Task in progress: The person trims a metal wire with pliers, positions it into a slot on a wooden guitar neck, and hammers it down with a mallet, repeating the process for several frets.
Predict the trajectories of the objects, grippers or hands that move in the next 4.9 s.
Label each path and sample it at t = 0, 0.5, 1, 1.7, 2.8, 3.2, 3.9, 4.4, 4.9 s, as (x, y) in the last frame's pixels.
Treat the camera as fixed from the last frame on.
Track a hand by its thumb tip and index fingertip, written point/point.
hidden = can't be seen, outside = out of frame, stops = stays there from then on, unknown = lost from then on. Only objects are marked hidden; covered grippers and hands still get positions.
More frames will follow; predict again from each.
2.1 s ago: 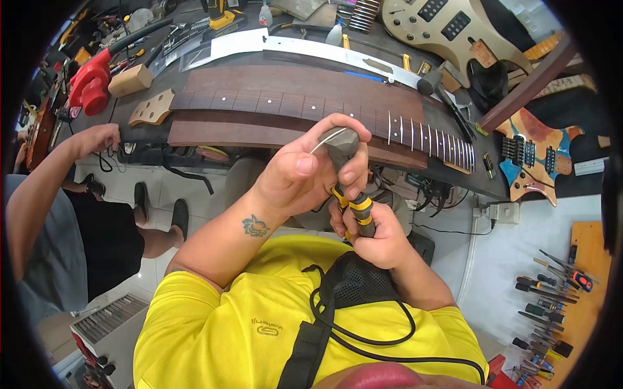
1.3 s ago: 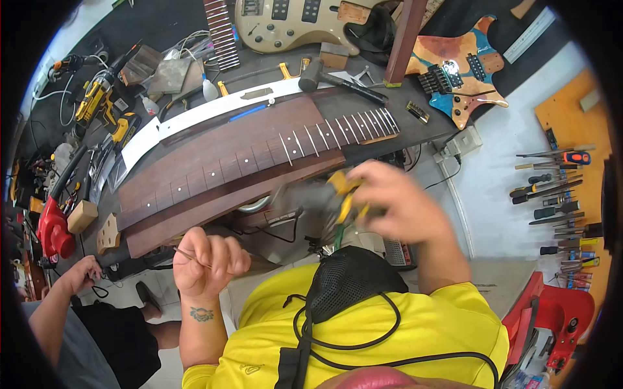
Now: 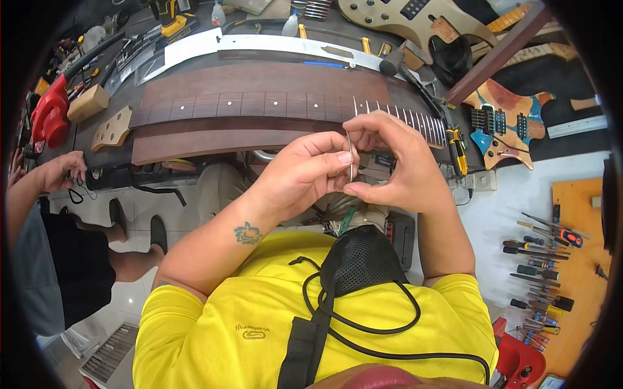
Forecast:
black rubber mallet: (407, 75) (407, 75) (407, 75) hidden (374, 94) (375, 87) (382, 83) (359, 106) (366, 115)
silver fret wire: (350, 156) (344, 111) stops
left hand: (345, 147)/(354, 150) (300, 188)/(315, 176) (309, 199)/(320, 175) (308, 122)/(341, 109) (314, 124)/(336, 110) (314, 124)/(336, 111) (302, 121)/(321, 104) (301, 117)/(320, 100) (300, 117)/(318, 99)
right hand: (351, 186)/(351, 127) (345, 131)/(343, 91) (341, 129)/(340, 91) (362, 102)/(368, 69) (395, 133)/(393, 93) (399, 128)/(394, 86) (394, 131)/(395, 88) (383, 143)/(376, 98) (388, 156)/(385, 111)

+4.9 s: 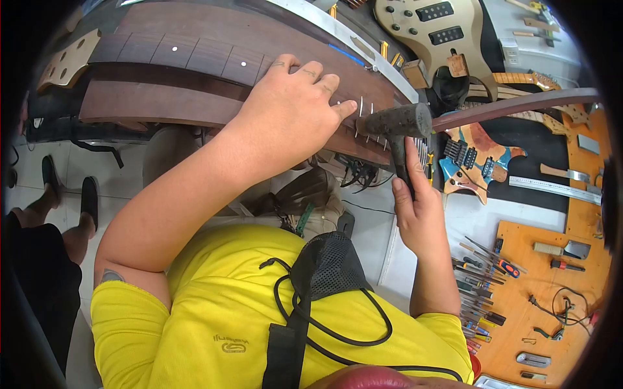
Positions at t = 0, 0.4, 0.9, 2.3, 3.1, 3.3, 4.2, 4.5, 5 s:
black rubber mallet: (397, 137) (403, 138) (414, 118) (402, 119) (421, 150) (452, 141) (450, 158) stops
left hand: (322, 111)/(346, 97) (322, 111)/(345, 97) (322, 111)/(348, 97) (315, 114)/(349, 101) (315, 114)/(351, 103) (318, 119)/(354, 104) outside outside (354, 105)/(356, 96)
right hand: (396, 179)/(409, 136) (401, 181)/(412, 137) (409, 156)/(424, 115) (403, 157)/(414, 115) (414, 187)/(429, 149) (441, 164)/(451, 149) (449, 184)/(450, 178) (447, 194)/(448, 187) (424, 193)/(431, 177)

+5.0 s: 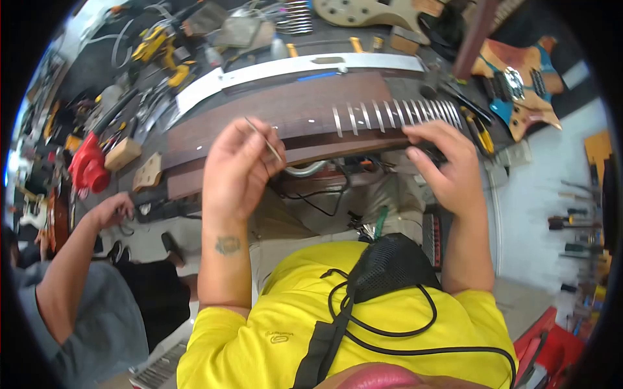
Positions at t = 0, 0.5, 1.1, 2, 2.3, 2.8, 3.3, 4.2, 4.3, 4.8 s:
yellow and black pliers: (477, 128) (474, 120) (491, 172) (387, 174) (384, 178) (381, 180) (364, 186) (368, 179) (367, 176) (363, 195)
silver fret wire: (264, 139) (330, 197) (332, 187) (360, 135) (358, 141) (349, 158) (338, 164) (340, 162) (342, 155) (339, 149)
left hand: (255, 133)/(261, 125) (327, 203)/(333, 200) (326, 192)/(330, 194) (335, 149)/(343, 134) (334, 157)/(342, 143) (340, 162)/(342, 134) (302, 196)/(379, 151) (315, 158)/(366, 107) (346, 171)/(341, 106) (353, 198)/(357, 187)
right hand: (414, 149)/(412, 129) (472, 133)/(486, 130) (483, 192)/(482, 195) (386, 227)/(390, 220) (381, 222)/(380, 212) (384, 220)/(369, 195) (371, 230)/(355, 209) (373, 229)/(350, 206) (378, 231)/(349, 207) (369, 235)/(337, 196)

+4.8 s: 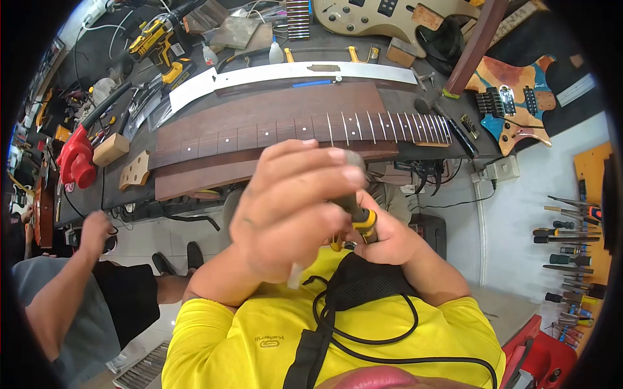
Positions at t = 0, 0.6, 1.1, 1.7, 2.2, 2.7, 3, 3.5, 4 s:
yellow and black pliers: (354, 206) (354, 187) (351, 191) (341, 198) (338, 203) (343, 191) (352, 183) (350, 188) (343, 193)
silver fret wire: (332, 160) (329, 151) (330, 159) (299, 194) (311, 191) (308, 179) (320, 160) (322, 163) (313, 176)
left hand: (349, 212)/(355, 203) (297, 173)/(312, 145) (299, 190)/(319, 158) (270, 144)/(336, 130) (299, 223)/(349, 164) (297, 194)/(345, 138) (290, 184)/(306, 168) (291, 183)/(307, 166) (280, 171)/(320, 124)
right hand: (358, 246)/(327, 206) (363, 227)/(344, 195) (365, 226)/(342, 196) (359, 223)/(348, 204) (347, 236)/(334, 224) (350, 228)/(333, 209) (358, 220)/(341, 192) (366, 225)/(344, 186) (355, 232)/(337, 210)

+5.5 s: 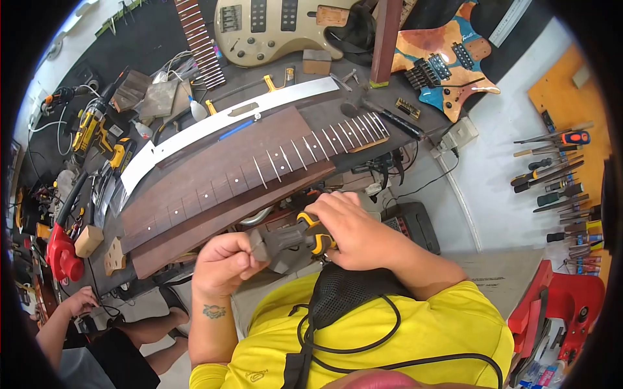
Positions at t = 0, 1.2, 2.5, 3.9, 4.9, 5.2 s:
yellow and black pliers: (294, 238) (405, 110) stops
black rubber mallet: (375, 108) (375, 108) hidden (377, 96) (244, 155) (245, 153)
silver fret wire: hidden (281, 223) (243, 178) stops
left hand: (237, 254)/(253, 257) (278, 225)/(283, 222) (241, 256)/(256, 238) (223, 203)/(239, 179) stops
right hand: (327, 245)/(306, 214) (334, 193)/(330, 156) (253, 192)/(238, 159) (398, 110)/(398, 101) (284, 179)/(247, 147) (285, 182)/(249, 150)

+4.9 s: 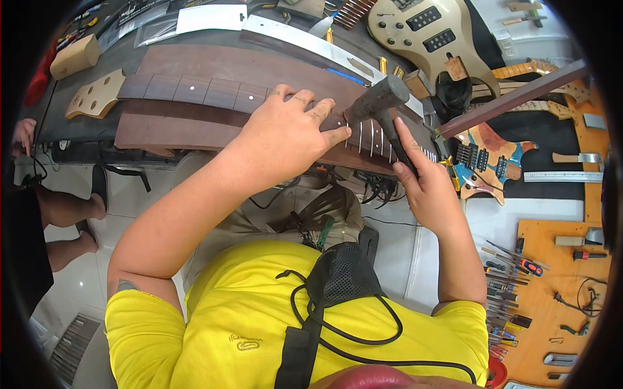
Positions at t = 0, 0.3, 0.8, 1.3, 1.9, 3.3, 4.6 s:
black rubber mallet: (384, 117) (391, 118) (406, 115) (385, 139) (384, 144) (433, 109) (399, 106)
left hand: (314, 137)/(341, 126) (314, 136)/(341, 126) (317, 132)/(328, 116) (317, 132)/(328, 116) (316, 132)/(327, 116) (317, 134)/(330, 116) (174, 36)/(172, 30)
right hand: (397, 164)/(399, 117) (398, 167)/(403, 121) (406, 169)/(415, 122) (396, 191)/(396, 146) (392, 194)/(395, 150) (436, 139)/(444, 117) (447, 180)/(455, 178)

